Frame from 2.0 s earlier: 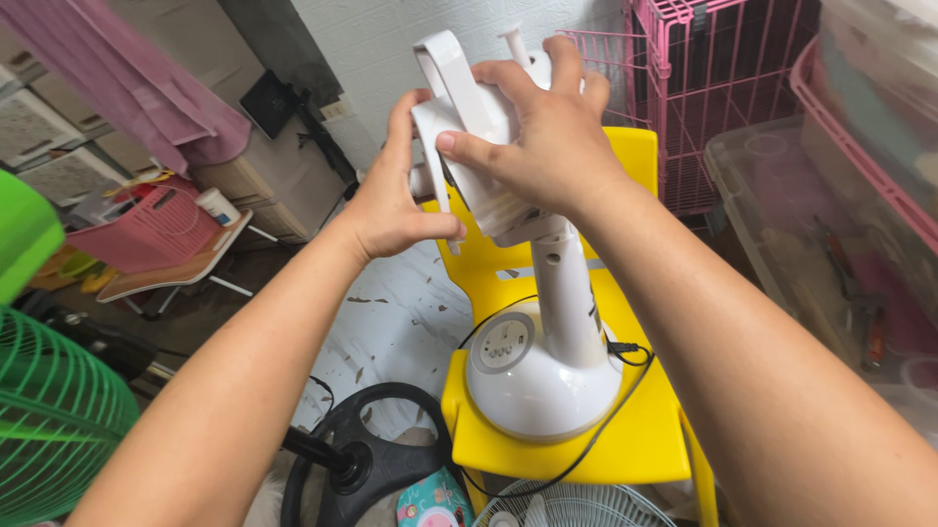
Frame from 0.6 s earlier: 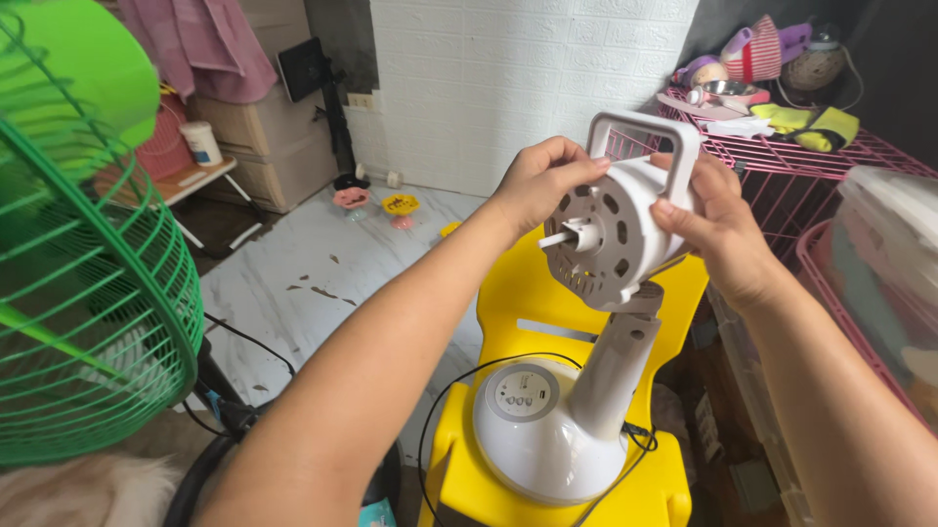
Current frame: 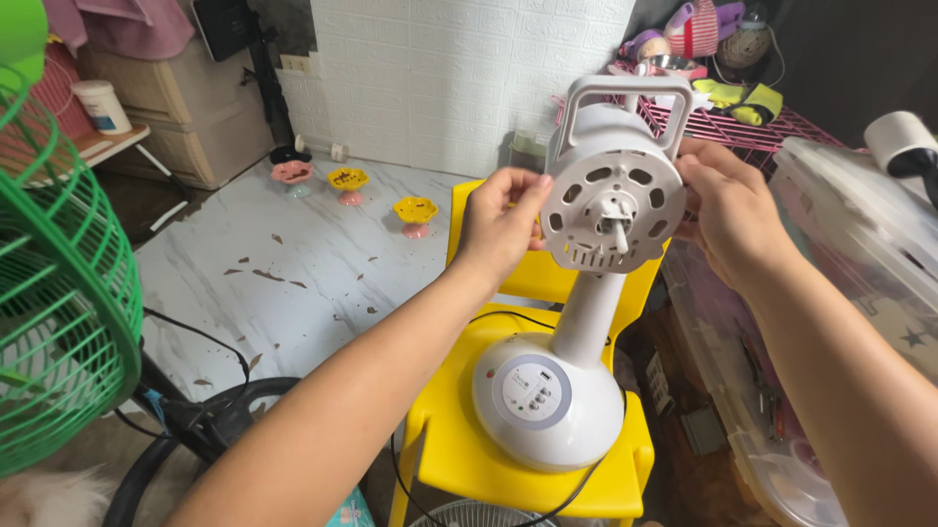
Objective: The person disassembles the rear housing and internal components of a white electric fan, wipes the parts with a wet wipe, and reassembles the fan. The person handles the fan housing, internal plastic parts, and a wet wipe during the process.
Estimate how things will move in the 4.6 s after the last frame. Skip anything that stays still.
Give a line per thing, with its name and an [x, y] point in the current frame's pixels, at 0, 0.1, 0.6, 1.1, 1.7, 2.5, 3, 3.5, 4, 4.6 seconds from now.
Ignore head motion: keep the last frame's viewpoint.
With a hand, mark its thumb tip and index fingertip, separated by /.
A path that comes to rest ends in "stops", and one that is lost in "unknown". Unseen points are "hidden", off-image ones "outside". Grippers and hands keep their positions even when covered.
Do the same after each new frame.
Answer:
white electric fan with handled motor housing: [608, 139] [605, 138] [571, 145] [551, 159] [552, 142] [575, 152] [570, 156] [584, 166] stops
round white slotted motor cover plate: [613, 209] [611, 210] [613, 208] [614, 209] [589, 209] [583, 219] [587, 216] [616, 215] stops
left hand: [545, 185]/[544, 193] [538, 192]/[539, 206] [558, 212]/[552, 228] [565, 247]/[552, 239] [609, 115]/[525, 71] [612, 88]/[604, 132] [608, 100]/[605, 119] [639, 128]/[612, 125] [621, 132]/[605, 128] [610, 138]/[606, 130]
right hand: [688, 161]/[662, 147] [700, 169]/[668, 159] [665, 194]/[649, 173] [693, 157]/[673, 142] [556, 226]/[619, 122] [596, 150]/[593, 128] [601, 137]/[615, 133] [615, 243]/[681, 221] [600, 236]/[657, 256] [598, 238]/[653, 260]

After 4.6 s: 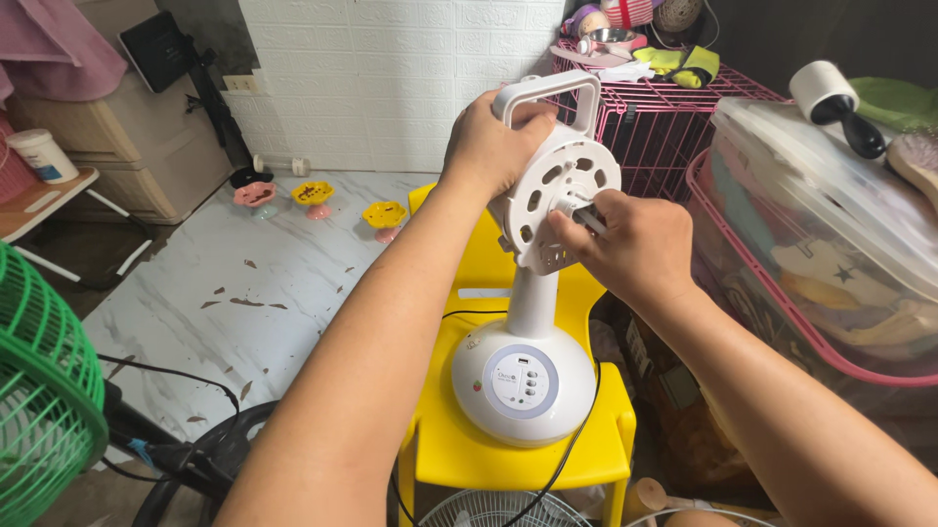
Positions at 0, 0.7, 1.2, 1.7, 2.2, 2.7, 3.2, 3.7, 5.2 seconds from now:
round white slotted motor cover plate: [566, 202] [551, 188] [555, 186] [555, 187] [551, 193] [543, 198] [546, 200] [554, 197] [566, 188]
left hand: [548, 121]/[544, 113] [545, 138]/[553, 118] [545, 131]/[554, 118] [547, 128]/[556, 113] [554, 130]/[556, 111] [549, 131]/[552, 114] [545, 125]/[527, 97] [555, 118]/[536, 95] [546, 214]/[540, 113]
right hand: [550, 220]/[604, 233] [503, 253]/[597, 128] [518, 232]/[582, 122] [525, 229]/[571, 120] [528, 231]/[567, 126] [524, 225]/[545, 126] [527, 216]/[543, 126] [532, 194]/[536, 119] [559, 188]/[561, 144]

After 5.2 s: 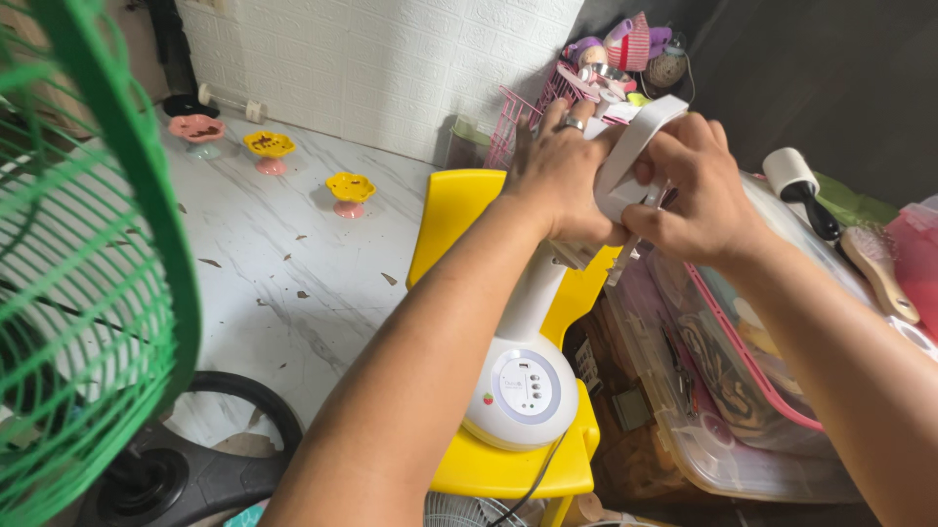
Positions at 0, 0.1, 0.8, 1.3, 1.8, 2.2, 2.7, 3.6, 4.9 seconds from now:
round white slotted motor cover plate: [642, 220] [639, 223] [632, 233] [636, 224] [657, 222] [689, 229] [672, 228] [663, 231] [632, 226]
left hand: [614, 239]/[629, 144] [619, 236]/[635, 153] [606, 245]/[631, 138] [593, 246]/[623, 150] [595, 242]/[625, 145] [596, 243]/[626, 148] [579, 251]/[628, 150] [581, 264]/[628, 155] [574, 263]/[626, 161]
right hand: [636, 219]/[648, 179] [639, 221]/[647, 178] [630, 192]/[639, 170] [716, 138]/[678, 155] [595, 282]/[702, 188] [622, 261]/[751, 194] [627, 275]/[696, 188] [615, 269]/[690, 192] [595, 273]/[669, 170]

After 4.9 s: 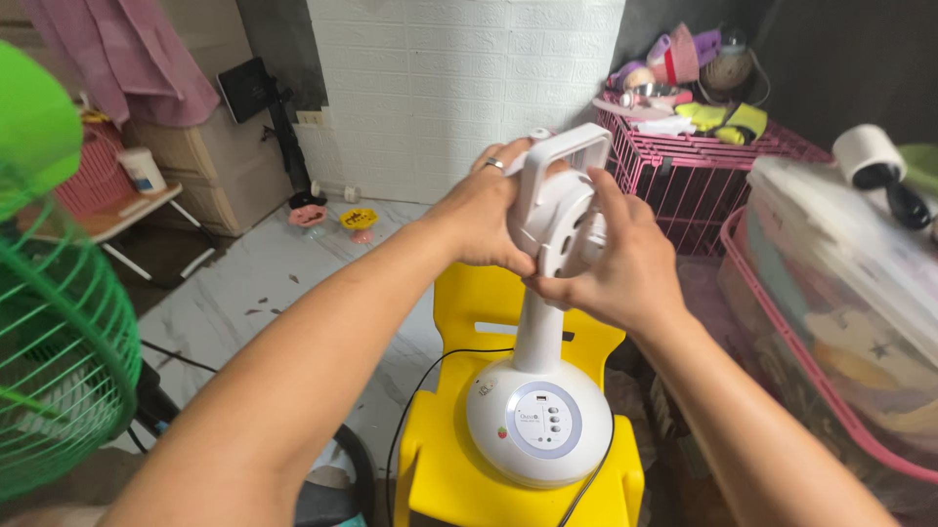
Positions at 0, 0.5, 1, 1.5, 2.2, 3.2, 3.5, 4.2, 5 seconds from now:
white electric fan with handled motor housing: [539, 198] [536, 189] [537, 185] [555, 180] [541, 192] stops
round white slotted motor cover plate: [569, 230] [589, 236] [613, 246] [604, 245] [606, 256] [620, 253] [624, 260] [622, 264] [636, 252]
left hand: [528, 276]/[562, 166] [515, 271]/[539, 165] [525, 250]/[532, 158] [558, 225]/[521, 109] [516, 229]/[545, 154] [560, 291]/[536, 282] [566, 289]/[565, 265] [569, 295]/[585, 300] [608, 314]/[612, 282]
right hand: [541, 284]/[596, 165] [568, 259]/[595, 164] [557, 290]/[651, 186] [564, 301]/[639, 185] [563, 320]/[641, 200] [566, 303]/[678, 211] [574, 306]/[698, 221] [577, 318]/[679, 218] [646, 303]/[660, 214]

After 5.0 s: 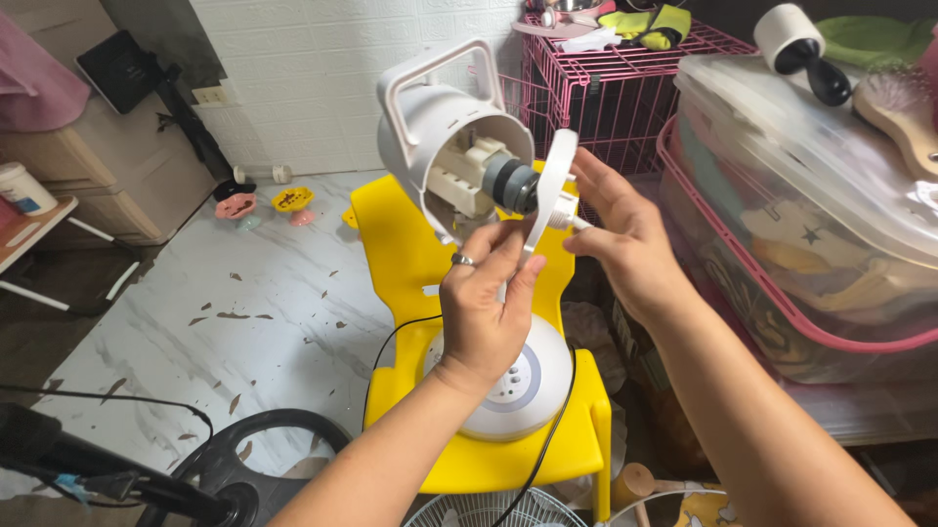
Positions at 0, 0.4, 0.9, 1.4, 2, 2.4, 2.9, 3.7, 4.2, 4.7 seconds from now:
round white slotted motor cover plate: [551, 195] [566, 205] [555, 200] [567, 190] [571, 192] [556, 196] [554, 195] [548, 198] [545, 207] [551, 198]
left hand: [530, 264]/[529, 231] [545, 284]/[539, 238] [512, 269]/[524, 251] [525, 175]/[555, 195] [529, 174]/[549, 178] [529, 176]/[546, 174] [527, 178]/[543, 182] [508, 190]/[543, 202] [507, 194]/[545, 203] [504, 237]/[536, 238]
right hand: [570, 245]/[572, 150] [600, 235]/[588, 199] [594, 210]/[592, 192] [579, 214]/[580, 190] [564, 226]/[582, 192] [552, 228]/[565, 198] [545, 231]/[560, 199] [570, 181]/[572, 239] [548, 231]/[576, 219] [556, 220]/[570, 220]

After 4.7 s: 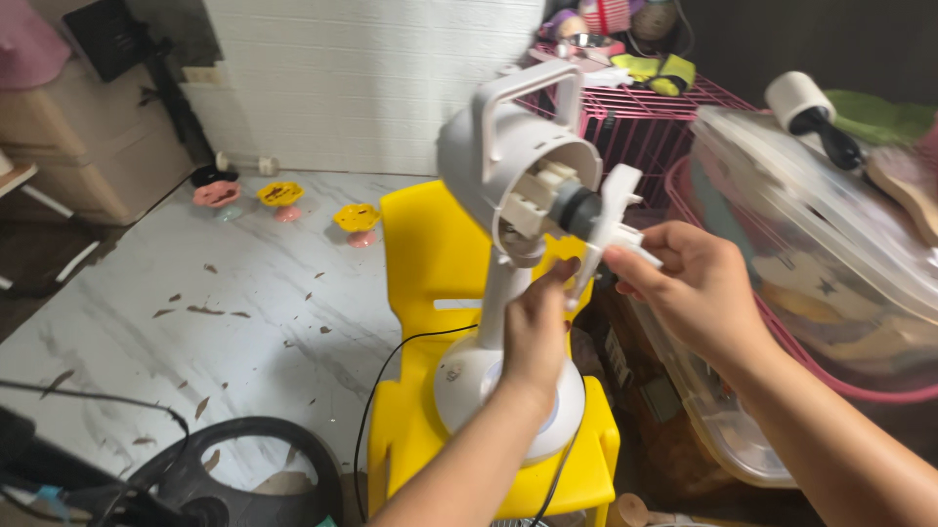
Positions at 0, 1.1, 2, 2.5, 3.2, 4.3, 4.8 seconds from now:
white electric fan with handled motor housing: [506, 161] [509, 159] [507, 155] [514, 163] [506, 148] [521, 161] [527, 159]
round white slotted motor cover plate: [607, 228] [577, 214] [565, 214] [575, 220] [571, 216] [629, 228] [627, 232]
left hand: [557, 263]/[580, 267] [546, 143]/[490, 75] [531, 132]/[468, 98] [556, 234]/[493, 165] [556, 141]/[487, 96] [539, 136]/[526, 109] [532, 126]/[533, 110]
right hand: [613, 251]/[621, 253] [539, 280]/[627, 148] [509, 274]/[644, 168] [521, 279]/[646, 182] [572, 252]/[606, 214] [637, 250]/[641, 221] [634, 251]/[632, 225]

